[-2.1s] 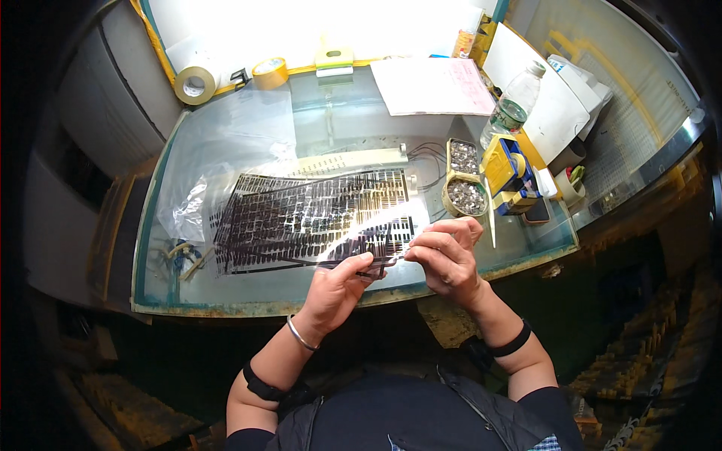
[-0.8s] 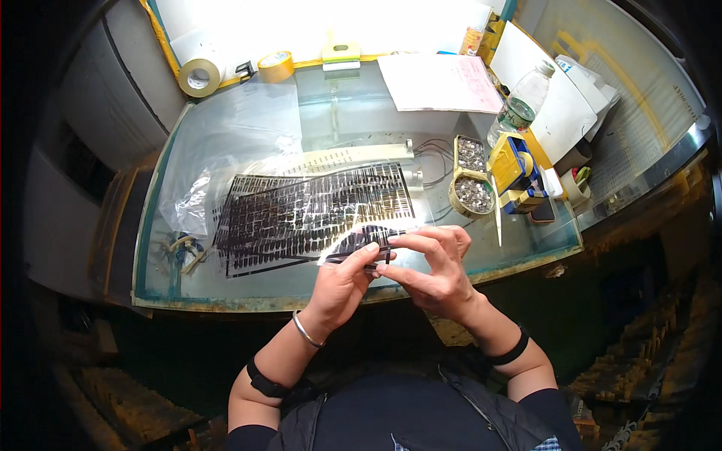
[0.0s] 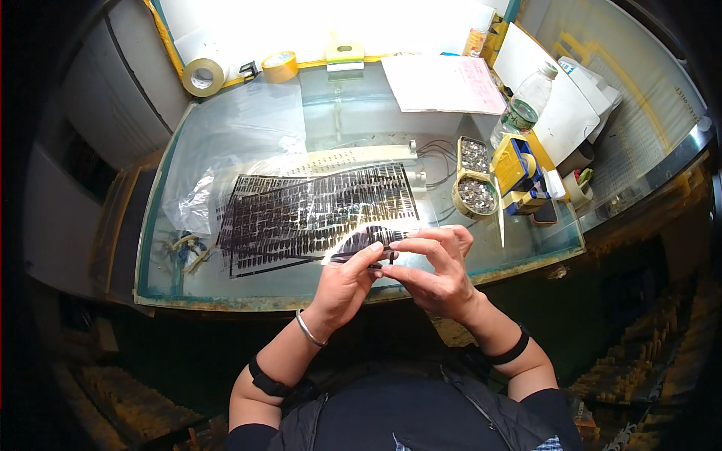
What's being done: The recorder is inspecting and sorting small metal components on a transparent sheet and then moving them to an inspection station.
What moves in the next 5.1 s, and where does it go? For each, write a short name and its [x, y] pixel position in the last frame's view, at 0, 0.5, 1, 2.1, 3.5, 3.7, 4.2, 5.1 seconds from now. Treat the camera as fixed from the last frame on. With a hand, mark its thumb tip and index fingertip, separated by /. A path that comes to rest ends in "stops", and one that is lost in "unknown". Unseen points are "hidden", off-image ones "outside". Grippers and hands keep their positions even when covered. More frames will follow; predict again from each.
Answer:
right hand: [405, 276]/[391, 269] [402, 270]/[395, 266] [435, 253]/[452, 224] [552, 191]/[550, 189] [470, 233]/[477, 223] [422, 248]/[427, 241] [423, 241]/[433, 227] [543, 188]/[545, 187]

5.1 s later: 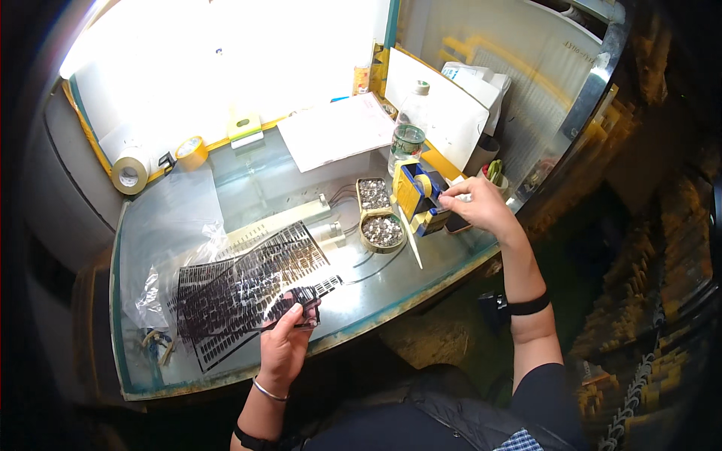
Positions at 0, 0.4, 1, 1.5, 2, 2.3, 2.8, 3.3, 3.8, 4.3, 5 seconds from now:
black-patterned film sheets: [254, 293] [251, 298] [246, 298] [248, 296] [249, 296] [247, 296] [263, 304] [270, 243] [277, 256] stops
left hand: [297, 308]/[297, 295] [294, 309]/[295, 298] [289, 305]/[292, 298] [297, 302]/[302, 295] [297, 302]/[299, 289] [296, 301]/[305, 286] [314, 326]/[330, 307] [271, 317]/[289, 315] [294, 310]/[301, 300] [291, 312]/[301, 301] [294, 310]/[302, 292]
right hand: [446, 200]/[449, 198] [443, 197]/[443, 199] [362, 278]/[365, 270] [324, 319]/[326, 312] [329, 306]/[344, 284] [326, 308]/[327, 315] [360, 257]/[348, 281] [372, 275]/[361, 247] [351, 267]/[348, 259] [391, 229]/[393, 227] [361, 251]/[362, 247]

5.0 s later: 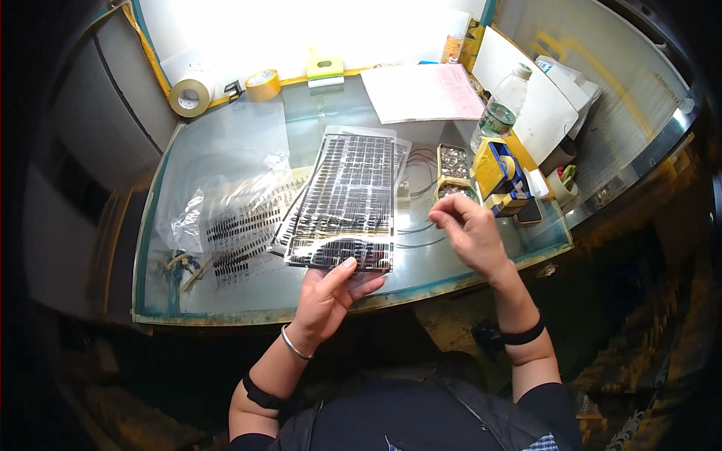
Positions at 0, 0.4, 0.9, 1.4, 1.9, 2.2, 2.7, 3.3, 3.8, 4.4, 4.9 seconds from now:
black-patterned film sheets: [349, 201] [347, 200] [348, 199] [356, 202] [359, 197] [359, 196] [358, 197] [355, 194] [353, 196] [365, 197] [362, 190]
right hand: [435, 216]/[437, 212] [392, 253]/[393, 244] [401, 263]/[394, 251] [409, 242]/[406, 238] [456, 208]/[456, 204] [459, 200]/[460, 197] [403, 253]/[401, 247] [400, 283]/[385, 270] [398, 284]/[384, 280] [390, 280]/[386, 278] [502, 194]/[505, 186]

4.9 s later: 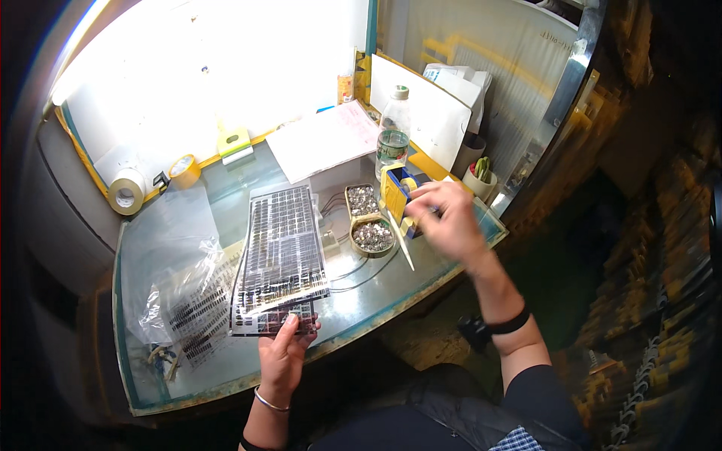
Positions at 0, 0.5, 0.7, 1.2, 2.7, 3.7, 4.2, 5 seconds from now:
black-patterned film sheets: [282, 255] [279, 256] [280, 256] [276, 260] [270, 263] [275, 260] [274, 262] [263, 267]
right hand: [407, 218]/[407, 208] [425, 196]/[430, 200] [431, 202]/[434, 205] [376, 265]/[379, 254] [331, 268]/[330, 265] [429, 204]/[433, 204] [435, 211]/[439, 205] [320, 325]/[323, 320]

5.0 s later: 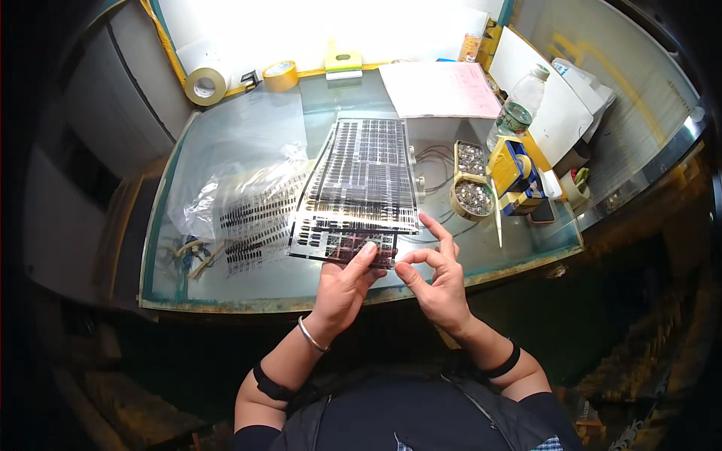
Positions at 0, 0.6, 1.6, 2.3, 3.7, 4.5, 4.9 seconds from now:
black-patterned film sheets: [360, 187] [359, 187] [308, 218] [342, 123] [331, 126] stops
clear film sheets with sparse black dashes: [267, 216] [267, 216] [267, 216] [267, 216] [267, 216] [285, 215] [323, 267]
left hand: [369, 247]/[374, 235] [366, 249]/[372, 236] [270, 280]/[265, 264] [345, 153]/[365, 124] [414, 214]/[396, 169] [367, 251]/[356, 217] [359, 323]/[365, 305]
right hand: [396, 269]/[400, 265] [419, 251]/[429, 246] [436, 235]/[432, 245] [437, 239]/[439, 245] [454, 241]/[455, 247] [455, 230]/[454, 238] [428, 311]/[422, 324]

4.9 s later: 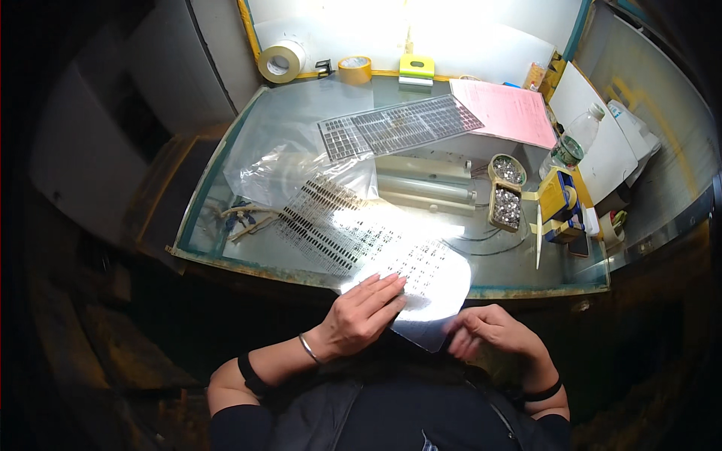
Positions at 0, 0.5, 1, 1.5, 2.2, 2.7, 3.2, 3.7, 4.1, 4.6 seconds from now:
clear film sheets with sparse black dashes: [370, 254] [384, 249] [413, 226] [395, 256] [386, 227] [398, 223] [390, 200] [391, 207] stops
left hand: [394, 312]/[405, 296] [430, 326]/[446, 317] [403, 322]/[403, 309] [325, 199]/[317, 197] [398, 269]/[384, 230] [431, 277]/[449, 287] [432, 249]/[438, 249] [440, 253]/[441, 245] [440, 252]/[443, 239] [433, 244]/[441, 235]
right hand: [462, 313]/[451, 325] [470, 277]/[473, 253] [505, 263]/[504, 243] [498, 261]/[491, 247] [490, 243]/[483, 230] [466, 240]/[465, 221] [504, 215]/[506, 210] [510, 216]/[511, 213] [473, 247]/[476, 242] [491, 239]/[492, 235]

